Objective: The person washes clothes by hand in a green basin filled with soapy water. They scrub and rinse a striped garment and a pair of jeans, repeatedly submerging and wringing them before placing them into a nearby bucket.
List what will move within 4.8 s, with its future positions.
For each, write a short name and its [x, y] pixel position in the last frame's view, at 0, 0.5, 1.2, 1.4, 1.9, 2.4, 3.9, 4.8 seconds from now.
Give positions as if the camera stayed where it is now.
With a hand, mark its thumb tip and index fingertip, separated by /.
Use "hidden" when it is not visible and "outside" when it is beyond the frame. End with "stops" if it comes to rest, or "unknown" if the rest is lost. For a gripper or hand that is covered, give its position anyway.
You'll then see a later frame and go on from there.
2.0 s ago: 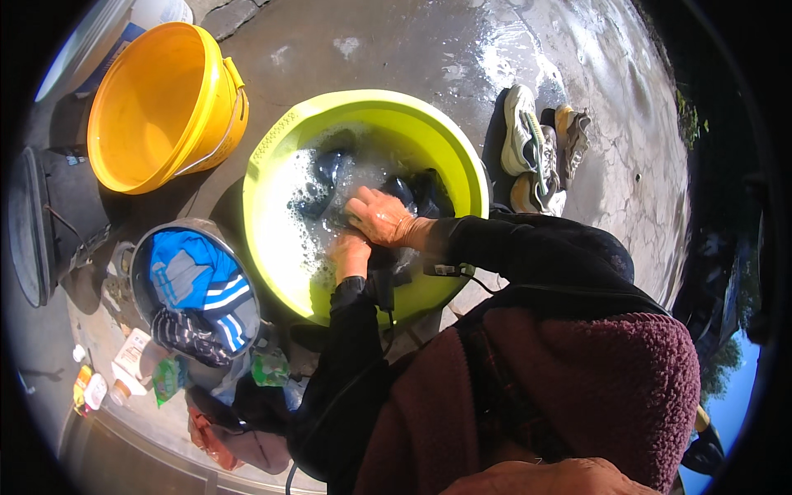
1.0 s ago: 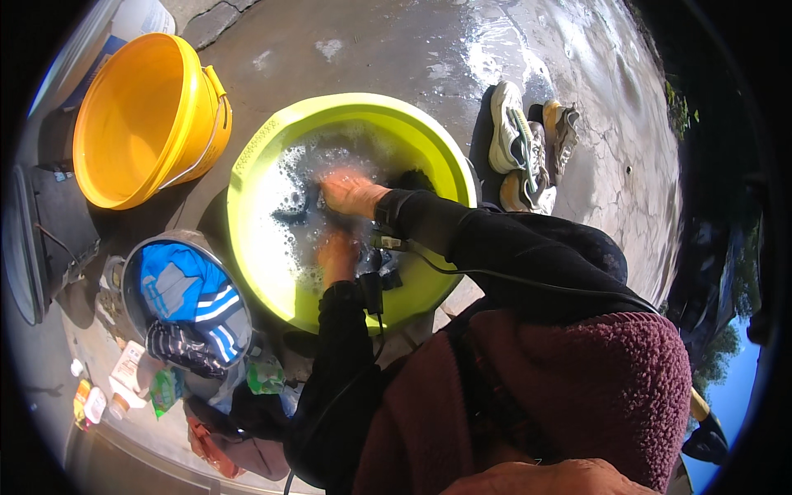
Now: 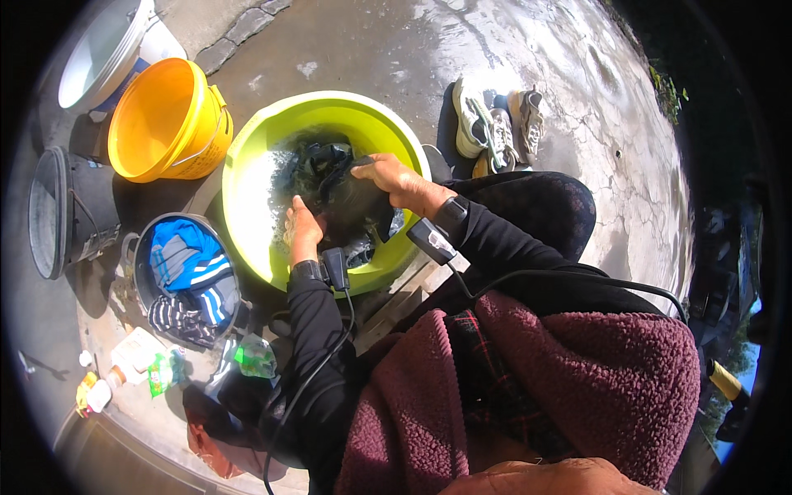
dark blue-gray jeans: [340, 198] [331, 188] [319, 192] [328, 212] [334, 203] [330, 209] [330, 204] [333, 191]
left hand: [321, 214]/[295, 195] [292, 184]/[310, 181] [347, 219]/[299, 199] [355, 236]/[315, 221] [339, 209]/[323, 208] [337, 226]/[331, 227] [338, 217]/[334, 223] [340, 206]/[335, 205]
right hand: [352, 170]/[350, 171] [311, 131]/[300, 140] [293, 155]/[302, 127] [309, 182]/[303, 170] [328, 218]/[321, 201] [308, 174]/[307, 159] [309, 186]/[307, 178] [332, 210]/[318, 198]

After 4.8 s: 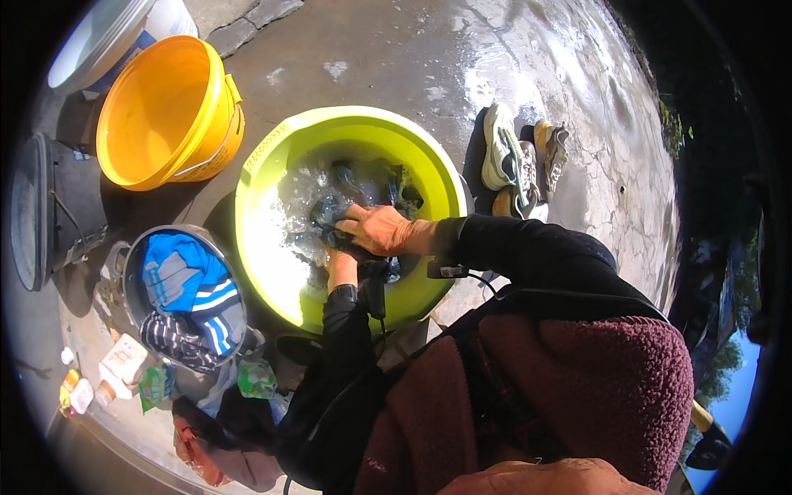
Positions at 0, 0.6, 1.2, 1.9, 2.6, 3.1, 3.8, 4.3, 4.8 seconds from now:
dark blue-gray jeans: [353, 213] [351, 222] [345, 222] [343, 224] [351, 220] [350, 228] [366, 228] [349, 270] [328, 264]
left hand: [357, 228]/[349, 224] [355, 238]/[346, 235] [350, 237]/[344, 241] [349, 237]/[341, 235] [352, 235]/[342, 233] [353, 230]/[344, 234] [335, 242]/[329, 233] [299, 283]/[306, 262] [273, 282]/[290, 253]
right hand: [354, 237]/[339, 222] [332, 203]/[325, 183] [322, 183]/[323, 183] [323, 187]/[321, 183] [320, 185]/[313, 173] [328, 199]/[318, 191] [376, 163]/[365, 155] [407, 255]/[395, 232] [373, 283]/[364, 252]

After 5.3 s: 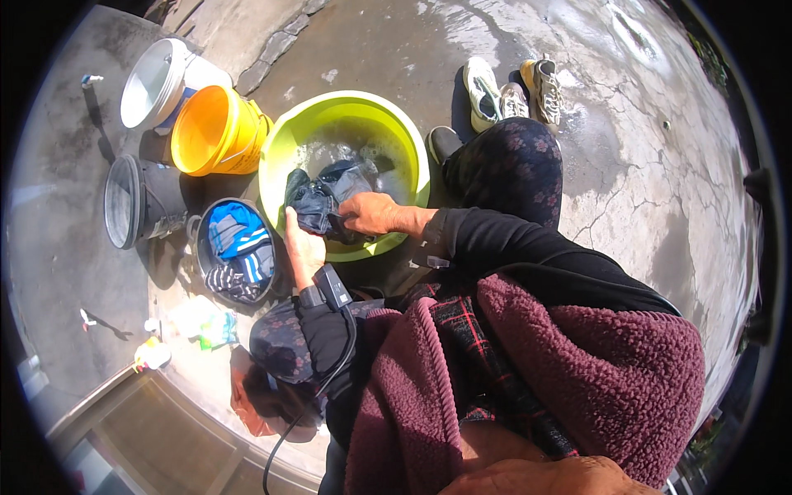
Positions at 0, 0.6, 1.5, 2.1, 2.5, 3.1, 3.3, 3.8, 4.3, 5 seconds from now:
dark blue-gray jeans: [324, 198] [339, 199] [336, 188] [327, 205] [330, 214] [326, 219] [325, 210] [333, 203] stops
left hand: [288, 206]/[306, 197] [334, 229]/[339, 238] [338, 214]/[320, 212] [301, 234]/[290, 231] [328, 266]/[321, 263] [332, 263]/[331, 264] [342, 260]/[339, 264] [345, 262]/[338, 253] [344, 260]/[337, 249] [345, 258]/[338, 246]
right hand: [349, 228]/[341, 217] [365, 254]/[357, 245] [346, 222]/[352, 221] [361, 211]/[352, 201] [353, 213]/[351, 208] [347, 203]/[346, 197] [345, 221]/[340, 218] [356, 247]/[357, 247] [363, 253]/[361, 252] [353, 253]/[356, 251]

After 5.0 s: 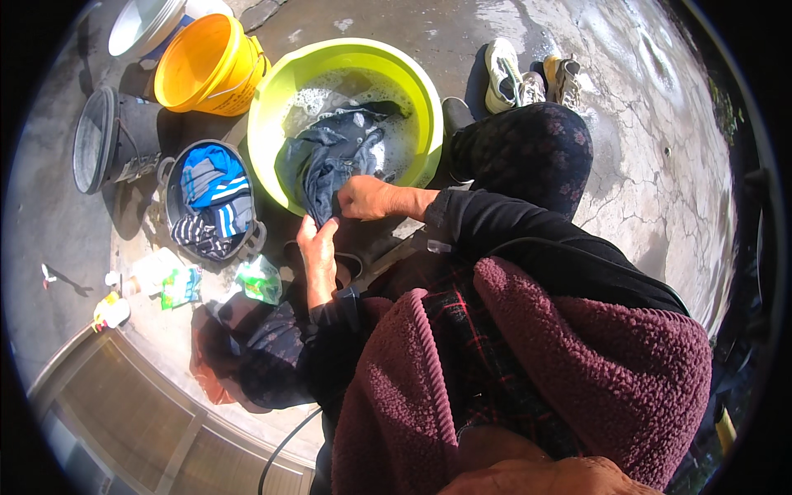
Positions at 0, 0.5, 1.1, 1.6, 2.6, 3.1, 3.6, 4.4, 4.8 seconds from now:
left hand: [335, 220]/[329, 206] [333, 215]/[328, 209] [329, 208]/[290, 194] [340, 216]/[331, 209] [343, 227]/[336, 203] [346, 231]/[343, 205] [329, 222]/[318, 202] [337, 210]/[328, 205] [334, 206]/[330, 200]
right hand: [344, 215]/[348, 213] [344, 216]/[350, 206] [340, 200]/[346, 195] [347, 177]/[348, 173] [358, 164]/[351, 155] [359, 175]/[350, 165] [341, 153]/[339, 145] [344, 155]/[350, 148] [360, 152]/[359, 134]

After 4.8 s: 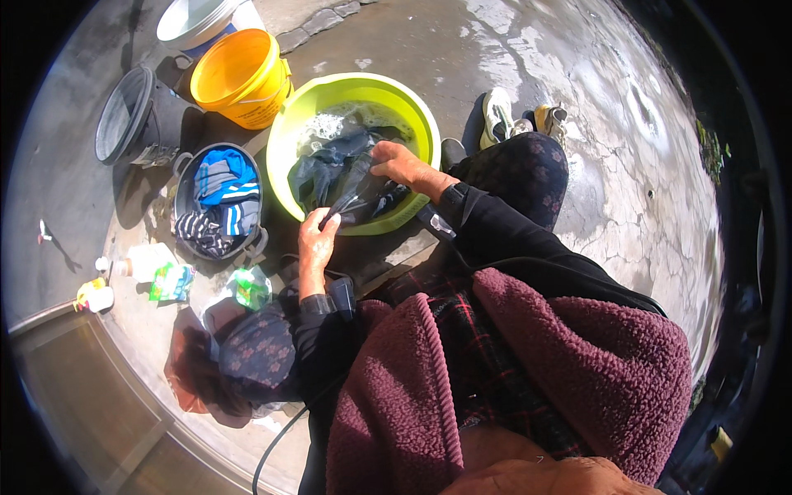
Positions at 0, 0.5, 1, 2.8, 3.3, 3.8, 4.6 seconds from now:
right hand: [367, 172]/[368, 157] [373, 184]/[369, 162] [364, 176]/[360, 163] [368, 187]/[353, 168] [367, 187]/[354, 179] [366, 229]/[365, 221] [354, 204]/[355, 202]

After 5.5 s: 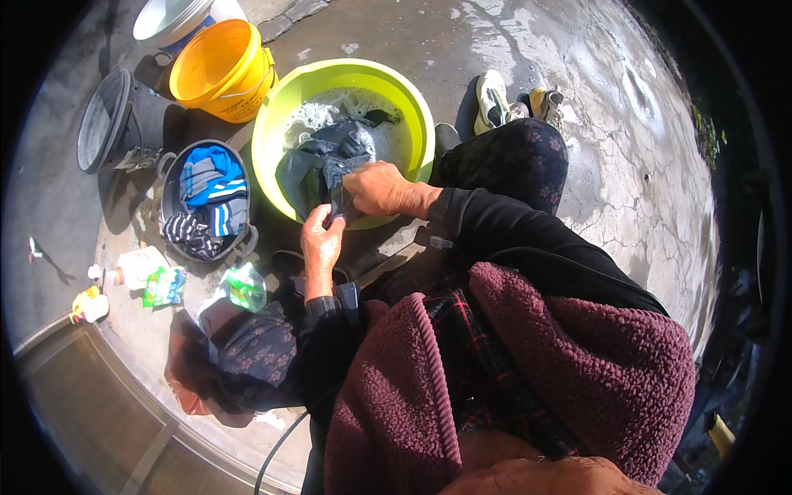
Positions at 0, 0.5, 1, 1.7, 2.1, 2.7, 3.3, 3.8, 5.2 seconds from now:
left hand: [341, 216]/[336, 212] [341, 215]/[336, 211] [344, 217]/[338, 205] [348, 213]/[341, 199] [345, 210]/[338, 198] [352, 207]/[348, 196] [349, 208]/[342, 200] [337, 220]/[333, 214] [327, 209]/[320, 192]
right hand: [357, 197]/[357, 190] [346, 207]/[349, 203] [352, 212]/[355, 206] [350, 200]/[351, 202] [351, 204]/[354, 200] [358, 195]/[365, 193] [357, 193]/[364, 190] [372, 213]/[369, 193] [335, 192]/[332, 194]

